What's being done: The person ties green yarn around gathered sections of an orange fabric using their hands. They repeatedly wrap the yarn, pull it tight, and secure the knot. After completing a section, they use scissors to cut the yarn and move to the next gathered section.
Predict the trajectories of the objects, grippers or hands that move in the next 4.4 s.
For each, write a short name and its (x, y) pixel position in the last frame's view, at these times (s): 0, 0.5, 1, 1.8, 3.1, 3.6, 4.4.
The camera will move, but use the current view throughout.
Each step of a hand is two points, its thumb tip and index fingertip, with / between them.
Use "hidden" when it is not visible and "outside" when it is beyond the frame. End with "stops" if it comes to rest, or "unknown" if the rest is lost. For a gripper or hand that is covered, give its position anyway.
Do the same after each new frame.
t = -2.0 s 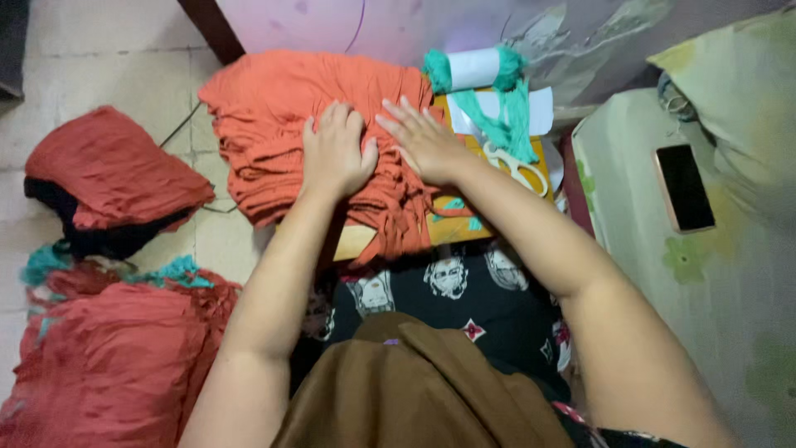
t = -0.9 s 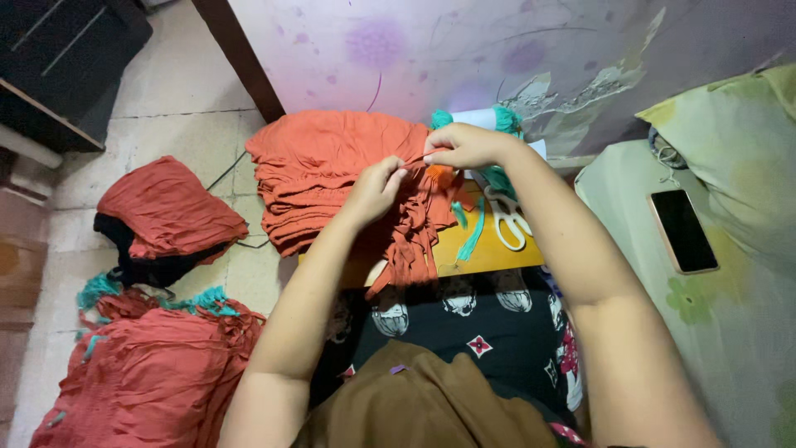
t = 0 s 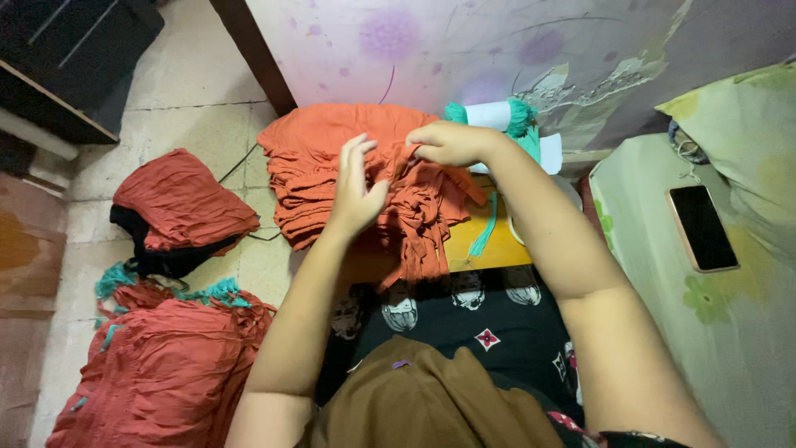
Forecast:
green yarn tassel: hidden (411, 146) (398, 158) (400, 153) hidden (373, 167) (375, 129)
left hand: (382, 179)/(376, 143) (398, 165)/(396, 165) (387, 167)/(387, 167) (389, 160)/(390, 154) (417, 125)/(423, 140) (374, 128)/(384, 138) (373, 127)/(381, 143)
right hand: (415, 153)/(410, 157) (418, 147)/(416, 159) (406, 158)/(412, 171) (405, 168)/(386, 130) (407, 142)/(411, 159) (377, 118)/(369, 120) (389, 112)/(382, 102)

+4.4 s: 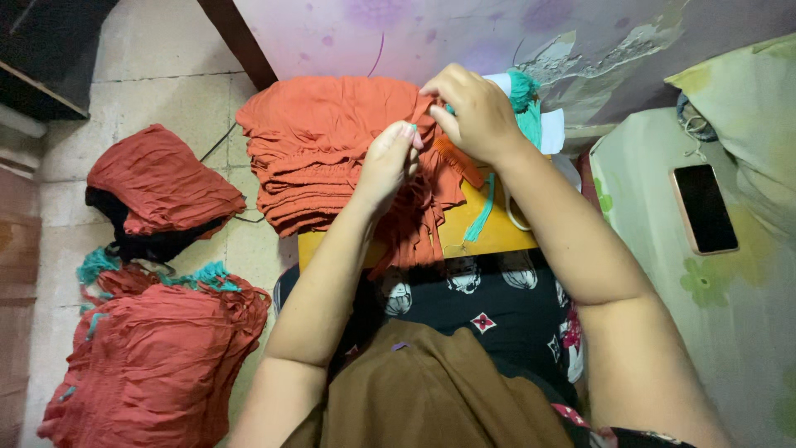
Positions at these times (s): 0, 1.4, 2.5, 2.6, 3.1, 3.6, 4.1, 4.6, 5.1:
green yarn tassel: (413, 128) (422, 137) (418, 132) (416, 131) (426, 155) (429, 155) (421, 155) (410, 142) (412, 146)
left hand: (411, 126)/(418, 146) (418, 139)/(430, 150) (417, 134)/(421, 149) (419, 135)/(424, 154) (414, 162)/(414, 169) (422, 160)/(416, 157) (412, 152)/(412, 163) (399, 149)/(407, 150) (420, 156)/(418, 158)
right hand: (433, 108)/(427, 94) (447, 214)/(452, 209) (425, 129)/(425, 130) (424, 128)/(424, 123) (419, 134)/(426, 125) (425, 132)/(433, 119) (437, 133)/(421, 127) (409, 156)/(419, 146) (434, 150)/(430, 151)

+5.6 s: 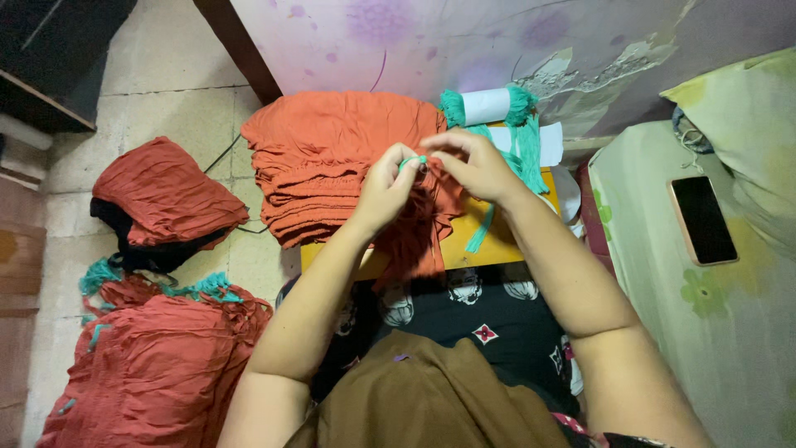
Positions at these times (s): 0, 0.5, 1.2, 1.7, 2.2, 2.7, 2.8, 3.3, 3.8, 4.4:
green yarn tassel: (417, 161) (412, 159) (434, 164) (421, 145) (419, 142) (417, 138) (417, 138) (411, 148) stops
left hand: (414, 160)/(421, 162) (411, 160)/(417, 161) (415, 167)/(420, 168) (416, 149)/(421, 149) (416, 156)/(421, 160) (426, 154)/(414, 143) (414, 143)/(412, 144) (401, 142)/(408, 140) (419, 153)/(422, 146) (413, 146)/(413, 143)
right hand: (433, 158)/(421, 145) (424, 169)/(422, 162) (423, 172)/(424, 180) (417, 163)/(426, 147) (420, 142)/(420, 144) (424, 127)/(422, 128) (422, 126)/(422, 127) (416, 138)/(415, 141) (427, 123)/(423, 111) (416, 143)/(423, 144)

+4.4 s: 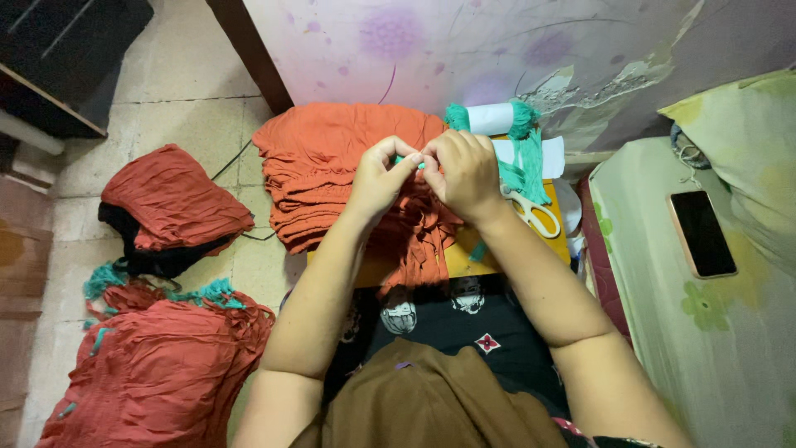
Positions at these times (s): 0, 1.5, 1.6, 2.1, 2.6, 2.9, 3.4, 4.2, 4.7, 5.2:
green yarn tassel: (418, 164) (419, 170) (420, 176) (417, 169) (424, 156) (422, 162) (424, 158) (411, 154) (426, 167) (436, 171)
left hand: (420, 157)/(420, 155) (419, 164)/(420, 168) (421, 167)/(421, 171) (420, 165)/(421, 168) (411, 152)/(407, 158) (409, 159)/(411, 168) (405, 144)/(407, 149) (418, 167)/(420, 172) (421, 182)/(423, 180) (410, 170)/(412, 170)
right hand: (424, 155)/(430, 155) (425, 161)/(431, 157) (425, 164)/(432, 161) (443, 138)/(436, 142) (441, 145)/(437, 151) (438, 151)/(439, 162) (444, 145)/(446, 158) (418, 185)/(421, 174) (427, 170)/(432, 176) (418, 172)/(415, 167)

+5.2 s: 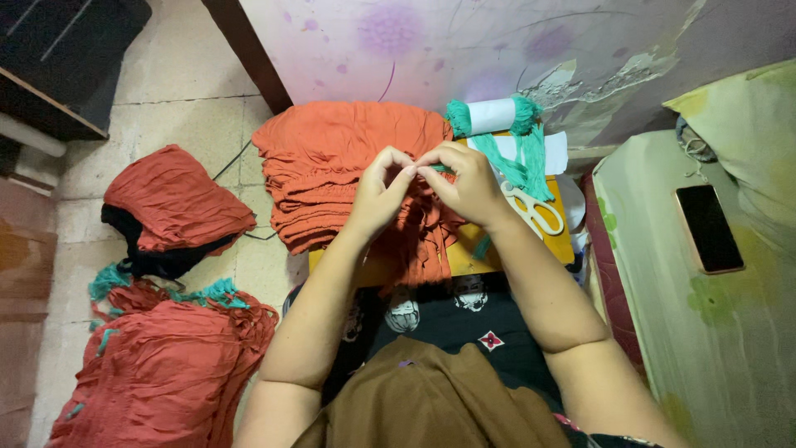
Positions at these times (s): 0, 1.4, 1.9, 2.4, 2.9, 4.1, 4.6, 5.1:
green yarn tassel: (438, 168) (421, 153) (429, 149) (452, 157) (400, 73) (331, 155) stops
left hand: (411, 168)/(413, 168) (405, 155)/(408, 160) (417, 165)/(405, 142) (427, 175)/(415, 154) (381, 95)/(384, 104) (432, 150)/(421, 130) (407, 160)/(404, 172) (431, 146)/(442, 128)
right hand: (419, 169)/(416, 164) (430, 161)/(433, 164) (460, 135)/(462, 126) (439, 145)/(432, 157) (435, 148)/(431, 152) (422, 131)/(414, 134) (463, 97)/(456, 112) (438, 151)/(429, 121)

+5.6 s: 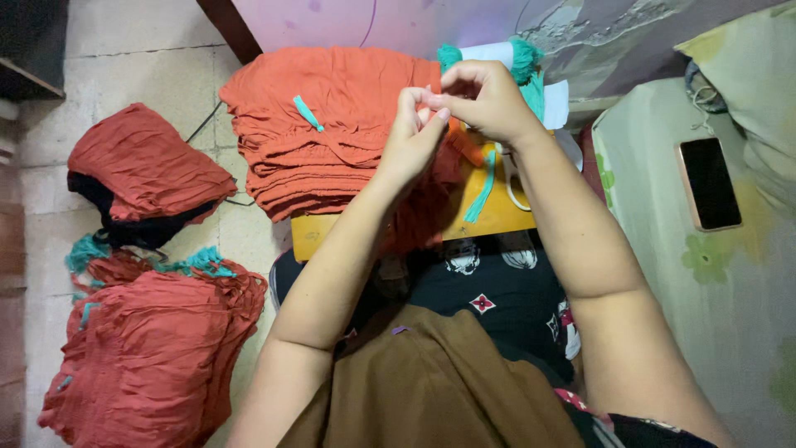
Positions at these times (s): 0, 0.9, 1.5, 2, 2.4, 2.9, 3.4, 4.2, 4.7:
green yarn tassel: (481, 190) (481, 201) (420, 130) (373, 97) (383, 101) (364, 98) (363, 106) (346, 94) (375, 103)
left hand: (444, 111)/(433, 108) (431, 129)/(440, 128) (409, 115)/(414, 96) (390, 113)/(401, 117) (392, 117)/(400, 123) (386, 107)/(396, 113) (381, 117)/(391, 125) (367, 112)/(373, 122) (388, 115)/(397, 125)
right hand: (428, 100)/(443, 100) (482, 197)/(487, 192) (411, 121)/(411, 120) (411, 109)/(406, 100) (398, 108)/(395, 107) (400, 109)/(397, 106) (412, 102)/(410, 104) (412, 63)/(403, 56) (394, 111)/(393, 107)

